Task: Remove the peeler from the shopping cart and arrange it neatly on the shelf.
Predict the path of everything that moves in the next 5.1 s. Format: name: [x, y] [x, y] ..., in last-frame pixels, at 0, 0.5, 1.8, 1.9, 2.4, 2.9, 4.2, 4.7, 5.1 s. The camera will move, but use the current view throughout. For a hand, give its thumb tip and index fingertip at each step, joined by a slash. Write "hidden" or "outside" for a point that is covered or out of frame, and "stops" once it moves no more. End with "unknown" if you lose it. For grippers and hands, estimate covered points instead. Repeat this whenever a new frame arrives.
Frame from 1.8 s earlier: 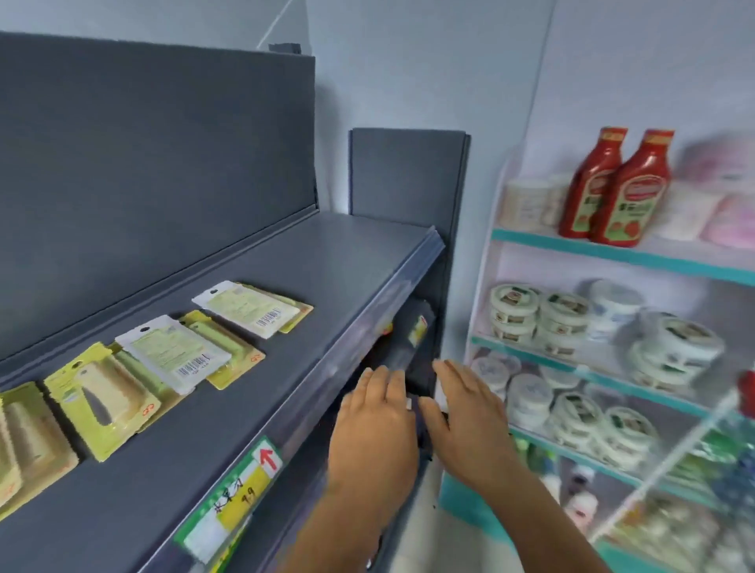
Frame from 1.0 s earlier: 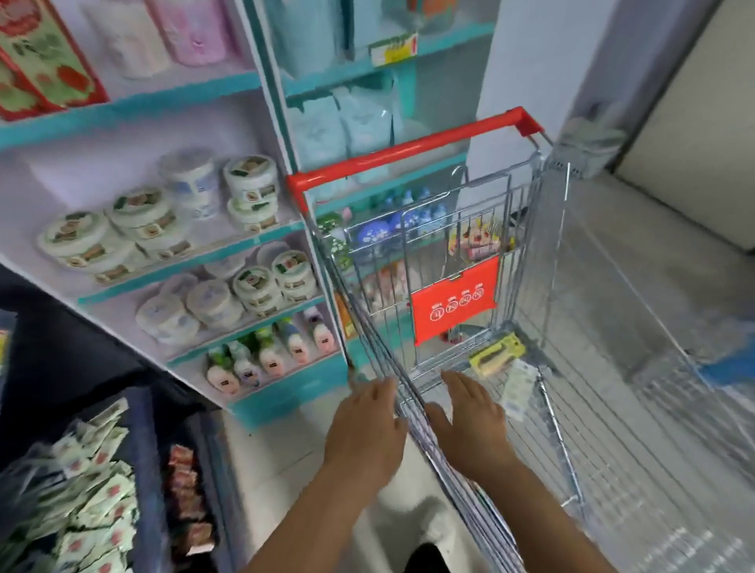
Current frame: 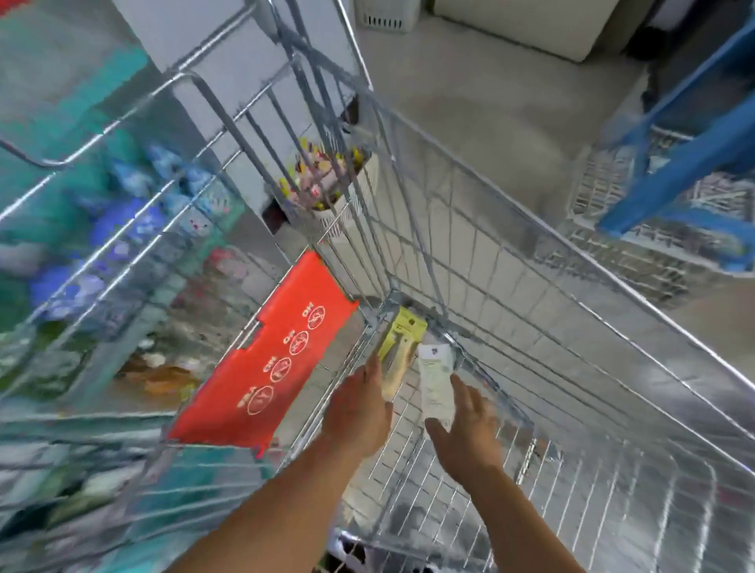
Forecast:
beige peeler on yellow card: hidden [394, 326] [395, 335] [398, 339] [367, 331] outside hidden hidden hidden
beige peeler on yellow card: [400, 346] [400, 346] [408, 343] [409, 347] [384, 333] [30, 369] hidden hidden hidden
beige peeler on yellow card: [436, 380] [435, 365] [432, 354] [431, 355] [425, 341] [151, 331] hidden hidden hidden
left hand: [390, 399]/[374, 349] [395, 368]/[381, 336] [414, 359]/[391, 353] [414, 363]/[393, 358] [391, 366]/[355, 325] [32, 506]/outside unknown
right hand: [430, 416]/[457, 370] [423, 399]/[441, 356] [423, 380]/[426, 369] [425, 381]/[427, 368] [425, 363]/[449, 323] [107, 485]/[110, 260] unknown

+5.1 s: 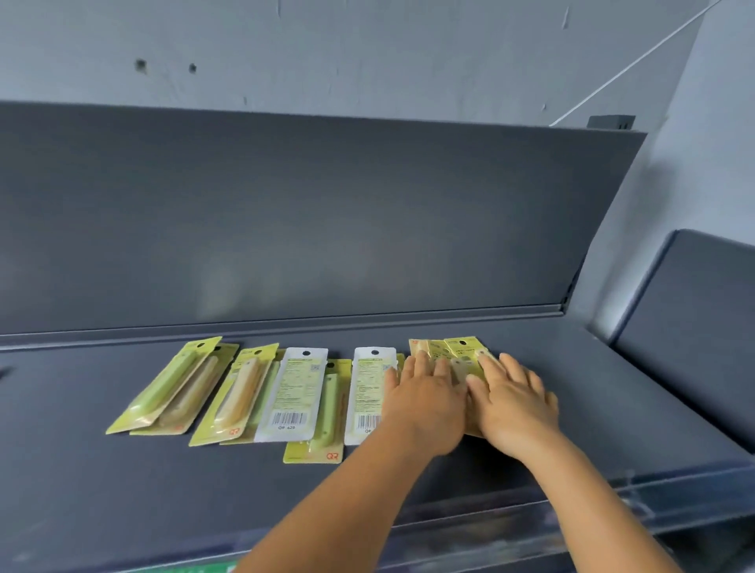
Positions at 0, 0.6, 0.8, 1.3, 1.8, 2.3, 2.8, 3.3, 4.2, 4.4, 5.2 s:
green peeler on yellow card: [165, 385] [165, 385] [154, 369] [128, 379] [151, 370] [155, 375] [155, 375] [155, 375] [155, 375] [155, 375] [160, 368]
beige peeler on yellow card: [195, 392] [195, 376] [195, 370] [193, 380] [202, 377] [207, 373] [203, 371] [203, 371] [203, 371] [203, 371] [213, 363]
beige peeler on yellow card: [236, 395] [236, 395] [236, 395] [236, 395] [236, 395] [235, 368] [233, 370] [260, 353] stops
green peeler on yellow card: [258, 404] [258, 404] [258, 404] [258, 404] [258, 404] [258, 404] [254, 374] [327, 373] [310, 355] stops
green peeler on yellow card: [294, 393] [294, 393] [294, 393] [294, 393] [294, 393] [294, 393] [294, 393] [294, 393] [371, 336] [360, 332] [352, 357]
beige peeler on yellow card: [420, 348] [467, 363] stops
beige peeler on yellow card: [442, 354] [526, 381] stops
beige peeler on yellow card: [470, 356] [543, 366] stops
left hand: [455, 379]/[439, 347] [200, 390]/[193, 336] [159, 410]/[173, 361] [132, 409]/[154, 370] [161, 401]/[176, 365] [189, 396]/[210, 368] [203, 393]/[218, 346] [282, 386]/[293, 354] [317, 381]/[323, 344] [310, 378]/[321, 344] [217, 398]/[226, 353]
right hand: [472, 370]/[481, 347] [213, 387]/[232, 328] [146, 417]/[166, 344] [161, 409]/[171, 374] [191, 399]/[196, 361] [242, 397]/[237, 395] [253, 402]/[260, 347] [335, 393]/[327, 357] [380, 372]/[370, 337] [384, 349]/[364, 316] [229, 394]/[233, 345]

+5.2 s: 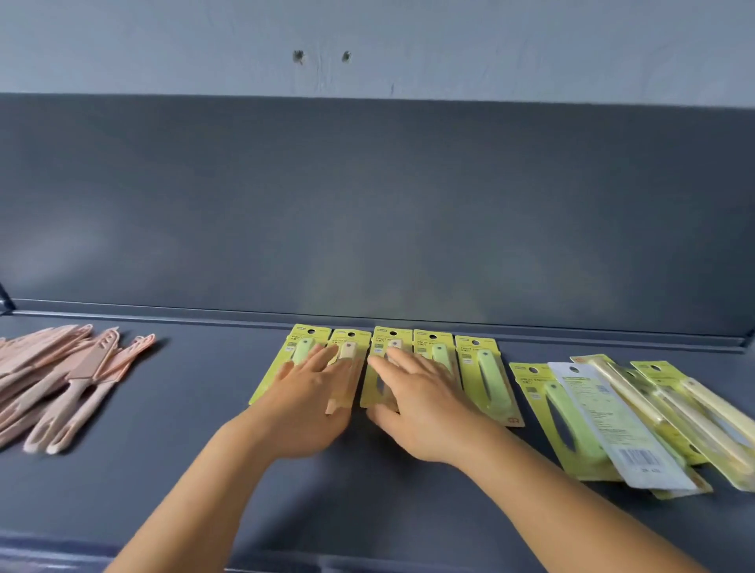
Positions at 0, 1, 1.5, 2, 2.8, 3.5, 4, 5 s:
green peeler on yellow card: [566, 422] [566, 422] [530, 411] [520, 387] [518, 361] [528, 373] stops
green peeler on yellow card: [619, 423] [619, 423] [619, 423] [567, 388] [554, 381] [553, 378] [554, 373] [570, 370]
green peeler on yellow card: [690, 484] [690, 484] hidden hidden hidden [592, 385] [584, 372] [592, 355]
left hand: [353, 399]/[358, 352] [346, 381]/[344, 345] [555, 428]/[548, 366] [614, 443]/[585, 389] [573, 404]/[565, 360] [627, 425]/[606, 368] [623, 417]/[600, 362] [687, 425]/[680, 371]
right hand: [368, 398]/[368, 346] [370, 387]/[365, 343] [541, 409]/[530, 371] [637, 419]/[631, 397] [643, 372]/[608, 357] [640, 408]/[612, 384] [606, 378]/[598, 368] [713, 406]/[686, 376]

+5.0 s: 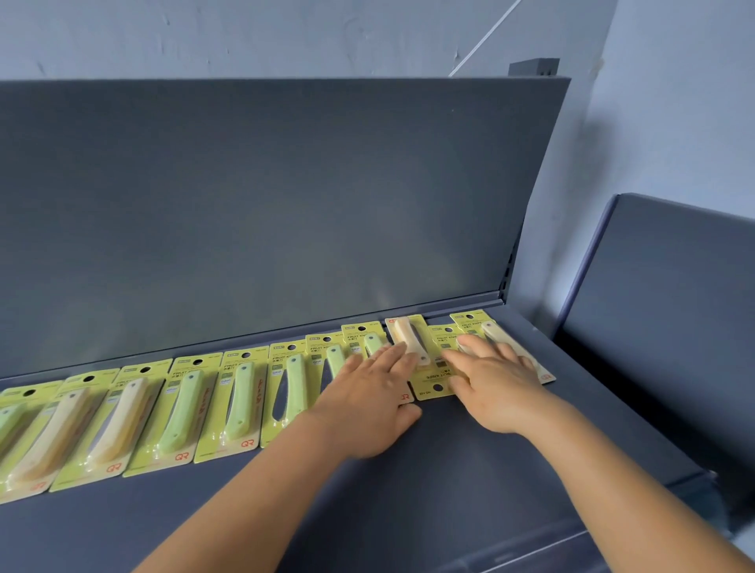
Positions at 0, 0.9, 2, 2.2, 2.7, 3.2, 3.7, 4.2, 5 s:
green peeler on yellow card: [290, 390] [290, 390] [290, 390] [290, 390] [290, 390] [290, 390] [288, 362] [287, 360] [296, 384]
green peeler on yellow card: [330, 360] [330, 360] [330, 360] [330, 360] [334, 355] [340, 359] [345, 373] stops
green peeler on yellow card: [368, 340] [378, 362] [378, 362] [378, 362] [378, 362] [380, 349] [379, 351] [377, 353] [389, 356]
beige peeler on yellow card: [419, 353] [459, 425] [435, 473] [457, 385] [416, 348] [419, 344] [419, 344] [419, 344] [435, 343]
beige peeler on yellow card: [448, 339] [448, 339] [448, 339] [448, 339] [448, 339] [448, 339] [448, 339] [448, 339] [477, 349]
left hand: [420, 398]/[420, 343] [494, 481]/[486, 426] [378, 491]/[387, 403] [371, 423]/[368, 357] [380, 404]/[386, 358] [359, 395]/[363, 350] [318, 406]/[325, 354] [307, 404]/[322, 350] [460, 381]/[456, 345]
right hand: [450, 369]/[438, 343] [464, 394]/[441, 383] [435, 471]/[416, 441] [474, 389]/[462, 347] [434, 358]/[436, 330] [383, 383]/[376, 350] [382, 381]/[375, 346] [382, 381]/[375, 347] [487, 358]/[471, 332]

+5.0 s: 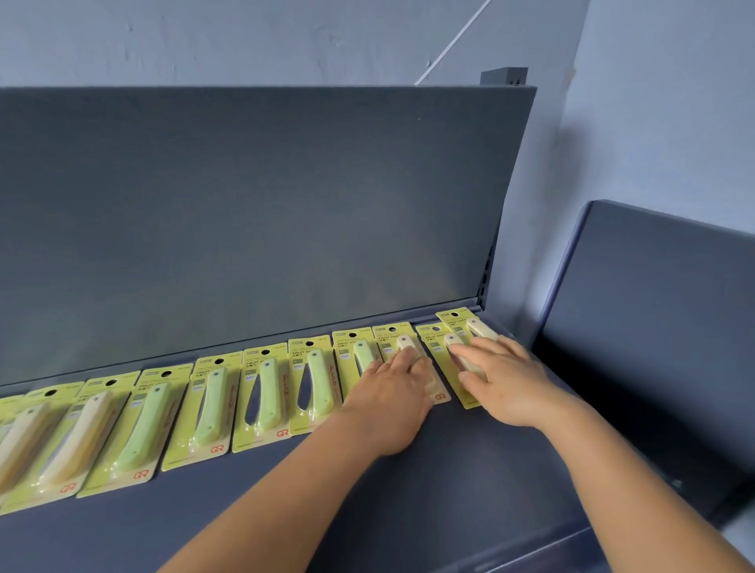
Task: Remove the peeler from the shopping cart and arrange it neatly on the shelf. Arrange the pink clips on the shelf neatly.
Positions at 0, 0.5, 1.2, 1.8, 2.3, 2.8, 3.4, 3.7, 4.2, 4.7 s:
beige peeler on yellow card: [451, 357] [446, 344] [444, 339] [440, 347] [440, 347] hidden hidden hidden hidden hidden
left hand: [432, 390]/[429, 354] [479, 397]/[471, 344] [461, 377]/[461, 343] [432, 375]/[427, 334] [5, 524]/[30, 452] outside outside outside outside outside
right hand: [460, 366]/[445, 340] [484, 348]/[467, 324] [513, 367]/[477, 338] [456, 353]/[449, 321] [47, 499]/[84, 436] outside outside outside outside outside

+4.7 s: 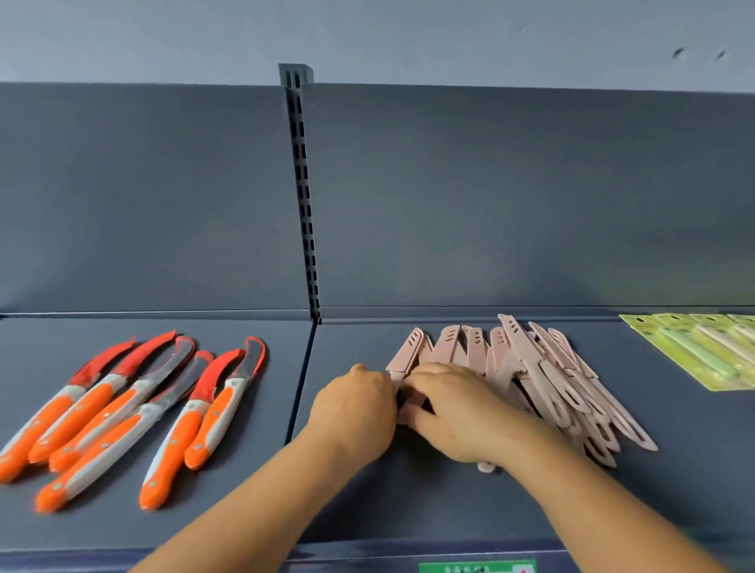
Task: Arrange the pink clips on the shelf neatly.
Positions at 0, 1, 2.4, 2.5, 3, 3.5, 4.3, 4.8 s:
pink sheathed knife: [403, 359] [350, 361] [337, 342] [336, 341] [332, 338] [334, 342] [341, 352] [341, 352]
pink sheathed knife: hidden [385, 359] [354, 344] [353, 344] [348, 342] [351, 348] stops
pink sheathed knife: hidden [435, 351] [435, 351] [435, 351] [435, 351] [435, 351] [439, 351] [411, 364]
pink sheathed knife: hidden [466, 355] [466, 355] [466, 355] [466, 355] [466, 355] [466, 355] [435, 356]
left hand: [389, 385]/[382, 389] [366, 377]/[365, 362] [375, 404]/[365, 348] [376, 401]/[365, 349] [362, 405]/[362, 344] [360, 411]/[358, 376] [456, 425]/[464, 365] [424, 417]/[430, 367]
right hand: [398, 400]/[395, 389] [391, 361]/[386, 350] [385, 371]/[384, 359] [382, 367]/[382, 354] [373, 360]/[373, 345] [363, 372]/[360, 352] [458, 400]/[442, 383] [450, 384]/[448, 371]

